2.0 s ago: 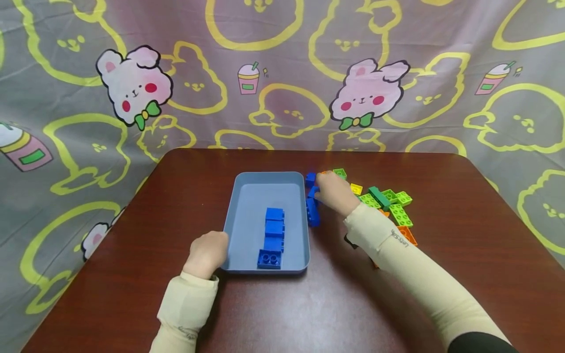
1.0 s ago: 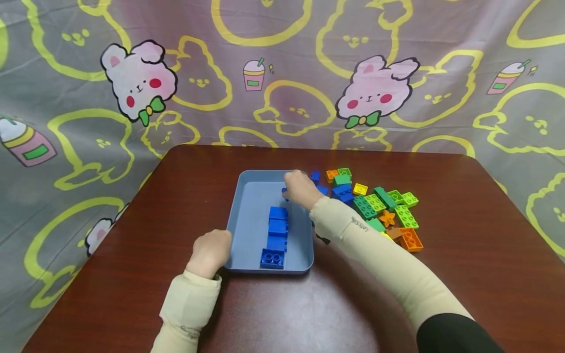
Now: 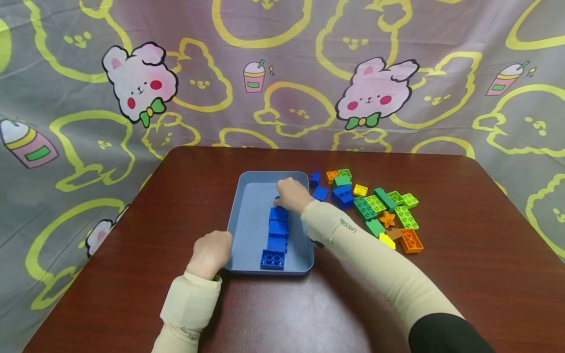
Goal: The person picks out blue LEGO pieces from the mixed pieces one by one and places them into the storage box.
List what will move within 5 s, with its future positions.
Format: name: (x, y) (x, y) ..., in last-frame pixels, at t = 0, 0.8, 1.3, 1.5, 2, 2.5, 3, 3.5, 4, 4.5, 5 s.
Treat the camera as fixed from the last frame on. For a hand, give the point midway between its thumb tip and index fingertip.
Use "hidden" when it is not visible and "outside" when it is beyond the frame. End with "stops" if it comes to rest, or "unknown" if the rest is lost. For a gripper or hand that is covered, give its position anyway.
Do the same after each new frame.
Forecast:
blue square LEGO brick: (347, 199) (347, 199) (347, 199) (347, 199) (347, 199) (347, 199) (347, 199) (345, 203) (345, 202) (340, 186) (317, 181)
right hand: (275, 201) (274, 203) (279, 202) (287, 198) (318, 197) (337, 198) (348, 202) (345, 202) (343, 201) (338, 193) (316, 182)

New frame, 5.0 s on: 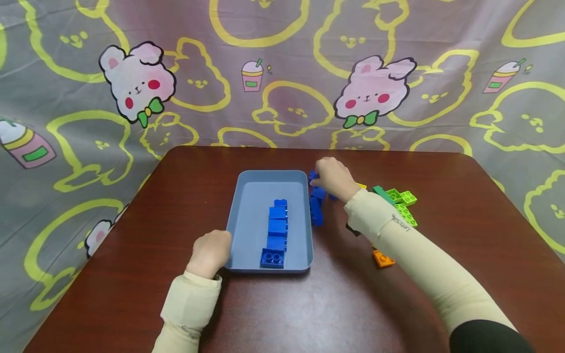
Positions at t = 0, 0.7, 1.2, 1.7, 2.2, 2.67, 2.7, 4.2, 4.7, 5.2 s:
blue square LEGO brick: (316, 179) (291, 180) (282, 186) (279, 192) (279, 194) (281, 195) stops
right hand: (315, 181) (288, 181) (278, 186) (274, 189) (273, 192) (274, 193) (274, 193) (316, 178) (341, 183) (341, 189)

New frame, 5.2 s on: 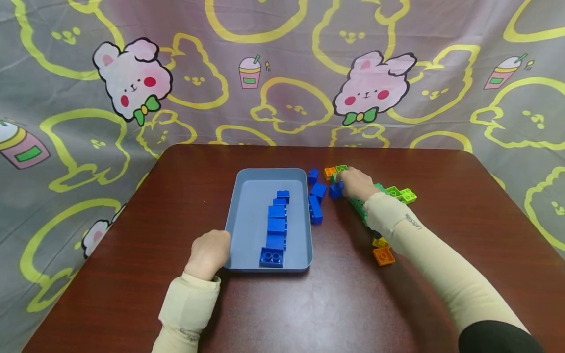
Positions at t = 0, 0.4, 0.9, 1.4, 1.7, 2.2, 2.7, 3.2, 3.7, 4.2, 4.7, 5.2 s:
blue rectangular LEGO brick: (336, 190) (336, 190) (338, 189) (335, 181) (321, 177) (298, 174) (284, 177) (279, 184) (279, 185) (284, 183) stops
right hand: (341, 187) (339, 189) (340, 190) (339, 184) (327, 178) (303, 173) (288, 177) (285, 181) (287, 182) (319, 179) (318, 187) (315, 190)

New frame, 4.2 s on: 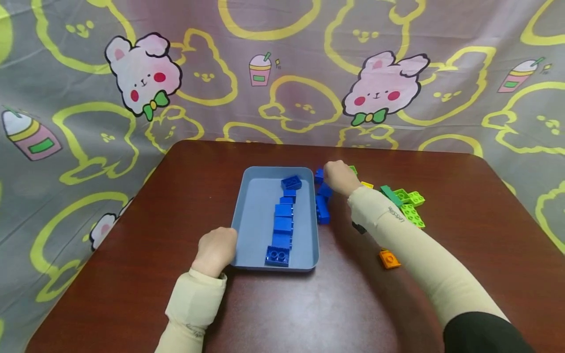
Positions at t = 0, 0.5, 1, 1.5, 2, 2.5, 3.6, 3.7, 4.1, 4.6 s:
blue square LEGO brick: (324, 191) (324, 191) (324, 191) (328, 191) (331, 191) (319, 204) (301, 246) (301, 249) (301, 253) (301, 254)
right hand: (327, 179) (326, 187) (322, 190) unknown

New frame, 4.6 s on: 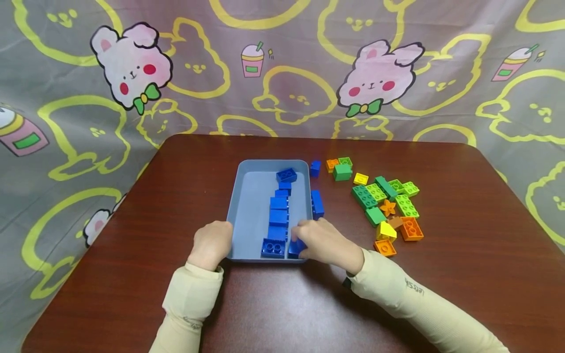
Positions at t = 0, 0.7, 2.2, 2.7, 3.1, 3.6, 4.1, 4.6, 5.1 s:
long blue LEGO brick: (317, 204) (317, 204) (321, 200) (327, 186) (302, 193) (296, 207) (299, 213) stops
right hand: (294, 251) (322, 213) (322, 204) (332, 189) (307, 198) (298, 214) (299, 222) stops

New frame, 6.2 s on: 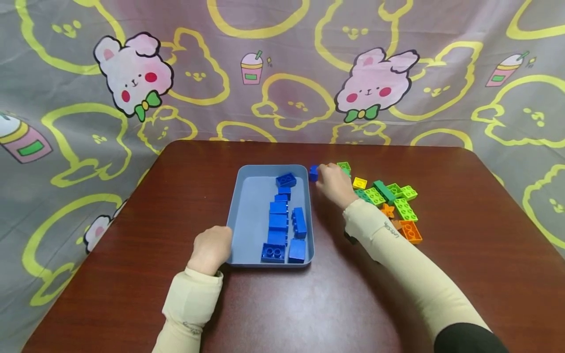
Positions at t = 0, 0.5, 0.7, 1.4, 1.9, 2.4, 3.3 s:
small dark blue LEGO brick: (313, 173) (313, 173) (313, 173) (312, 172) (314, 165) (303, 168) (295, 191)
right hand: (317, 177) (314, 175) (313, 174) (314, 172) (313, 165) (301, 168) (293, 193)

